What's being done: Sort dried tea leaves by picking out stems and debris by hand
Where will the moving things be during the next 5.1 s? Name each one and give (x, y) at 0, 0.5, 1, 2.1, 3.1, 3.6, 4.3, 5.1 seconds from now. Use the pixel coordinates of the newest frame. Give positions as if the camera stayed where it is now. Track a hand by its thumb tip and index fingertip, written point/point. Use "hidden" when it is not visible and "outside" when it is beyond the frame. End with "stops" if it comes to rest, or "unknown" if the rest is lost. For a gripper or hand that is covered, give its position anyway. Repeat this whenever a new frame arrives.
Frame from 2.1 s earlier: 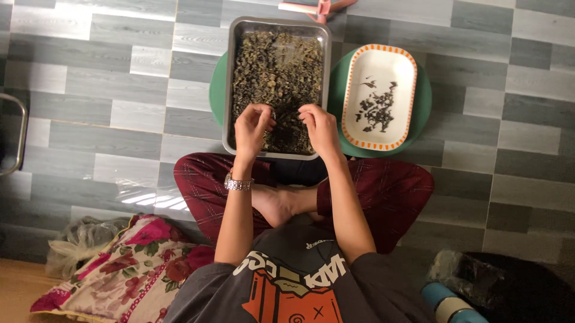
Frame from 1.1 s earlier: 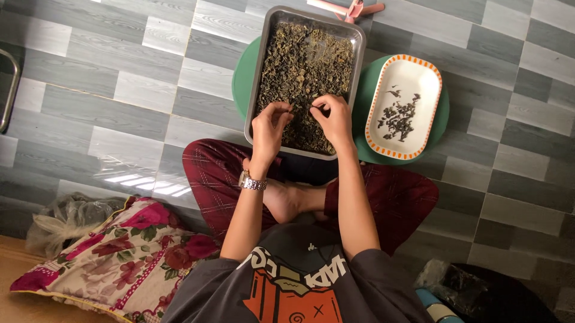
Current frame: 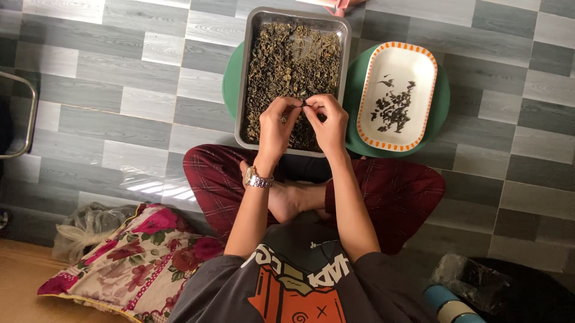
left hand: (297, 106)/(299, 101) (289, 106)/(290, 102) (293, 109)/(296, 103) (273, 113)/(275, 107) (288, 119)/(288, 111) (290, 117)/(289, 112) (316, 124)/(312, 112) (318, 122)/(312, 111)
right hand: (305, 105)/(307, 101) (313, 104)/(311, 99) (309, 106)/(308, 103) (311, 110)/(307, 101) (299, 111)/(297, 108) (325, 109)/(322, 108) (397, 117)/(403, 120) (394, 124)/(394, 125)

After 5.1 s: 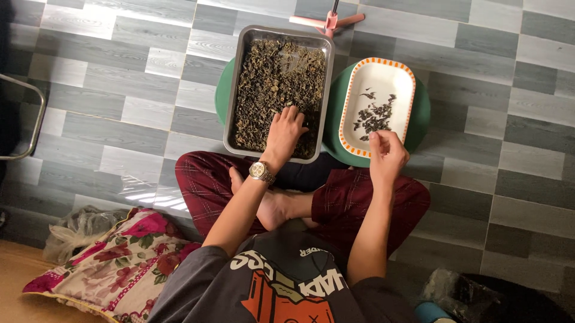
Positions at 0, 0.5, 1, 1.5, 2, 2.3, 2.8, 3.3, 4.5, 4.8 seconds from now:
floral pillow: (121, 267) (121, 267) (121, 267) (121, 267) (139, 279) (89, 281) (114, 264) (243, 254) (282, 265) (281, 257)
left hand: (305, 133)/(299, 122) (307, 122)/(305, 119) (156, 155)/(150, 161) (166, 282)/(171, 259) (135, 291)/(147, 275) (120, 277)/(142, 243) (159, 260)/(158, 241) (309, 251)/(332, 222) (219, 218)/(203, 214) (294, 97)/(279, 103)
right hand: (374, 133)/(374, 135) (364, 137)/(366, 134) (319, 167)/(317, 173) (261, 210)/(265, 214) (275, 205)/(275, 207) (235, 262)/(220, 227) (192, 257)/(161, 213) (216, 211)/(190, 185) (418, 256)/(397, 232) (381, 154)/(385, 146)

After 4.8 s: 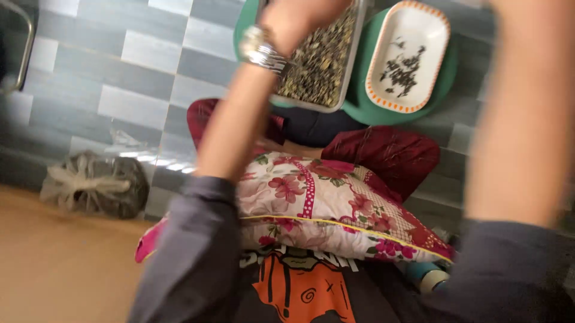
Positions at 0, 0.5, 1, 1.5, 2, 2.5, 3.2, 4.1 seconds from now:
left hand: (335, 30)/(315, 39) (274, 48)/(269, 53) (289, 56)/(284, 61) (300, 83)/(295, 76) (300, 92)/(295, 82) (283, 72)/(282, 73) (288, 83)/(284, 75) (299, 74)/(295, 69)
right hand: (427, 89)/(431, 83) (316, 56)/(311, 53) (327, 70)/(327, 69) (329, 92)/(329, 84) (318, 96)/(319, 91) (320, 76)/(321, 76) (320, 85)/(319, 83) (313, 93)/(317, 92)

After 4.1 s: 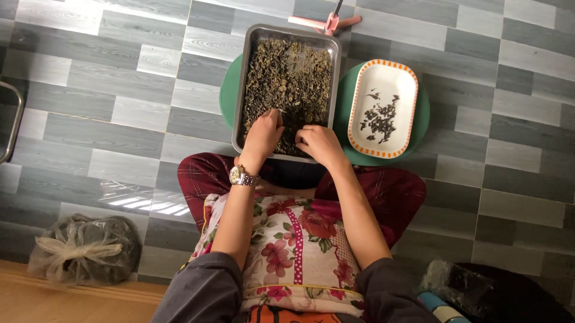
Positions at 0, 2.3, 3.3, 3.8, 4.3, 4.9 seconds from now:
left hand: (283, 128)/(279, 124) (291, 101)/(291, 98) (295, 105)/(294, 95) (279, 127)/(273, 126) (275, 134)/(272, 133) (296, 129)/(297, 120)
right hand: (298, 144)/(302, 143) outside (292, 102)/(298, 103) (328, 120)/(332, 116) (371, 126)/(379, 122) (298, 125)/(299, 124)

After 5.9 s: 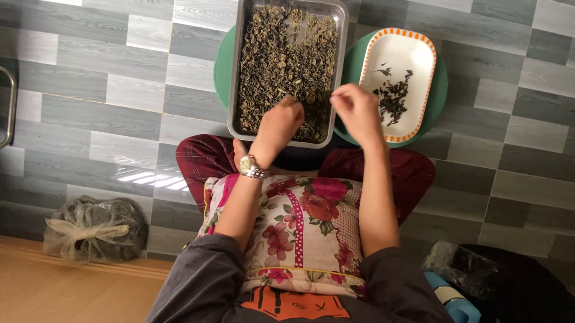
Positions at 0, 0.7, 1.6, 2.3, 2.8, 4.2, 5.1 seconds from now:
left hand: (299, 118)/(300, 120) (300, 98)/(305, 95) (304, 100)/(305, 96) (304, 104)/(307, 98) (306, 109)/(308, 105) (300, 127)/(288, 100) (297, 106)/(290, 86)
right hand: (331, 98)/(332, 95) (304, 103)/(307, 94) (308, 103)/(309, 100) (381, 106)/(388, 101) (310, 106)/(309, 108) (307, 122)/(304, 98) (315, 99)/(308, 85)

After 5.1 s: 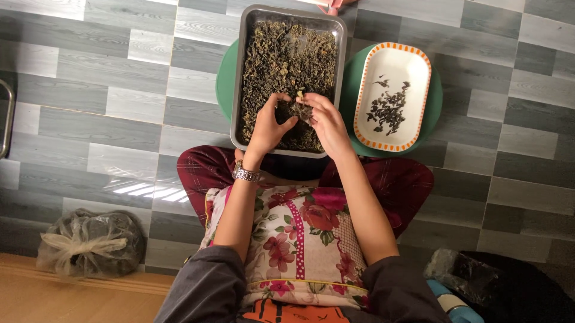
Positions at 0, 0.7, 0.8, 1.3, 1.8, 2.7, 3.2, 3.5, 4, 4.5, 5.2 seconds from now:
left hand: (296, 115)/(289, 96) (298, 103)/(291, 93) (295, 102)/(290, 93) (292, 104)/(288, 100) (280, 101)/(277, 98) (292, 104)/(291, 102) (305, 111)/(303, 108) (305, 112)/(302, 108) (296, 109)/(295, 107) (290, 103)/(295, 101) (302, 137)/(295, 125)
right hand: (314, 108)/(307, 95) (320, 101)/(305, 93) (319, 102)/(304, 94) (319, 103)/(303, 95) (320, 100)/(305, 94) (319, 102)/(304, 96) (316, 103)/(302, 93) (316, 104)/(304, 91) (305, 109)/(297, 100) (316, 105)/(303, 100) (350, 108)/(345, 105)

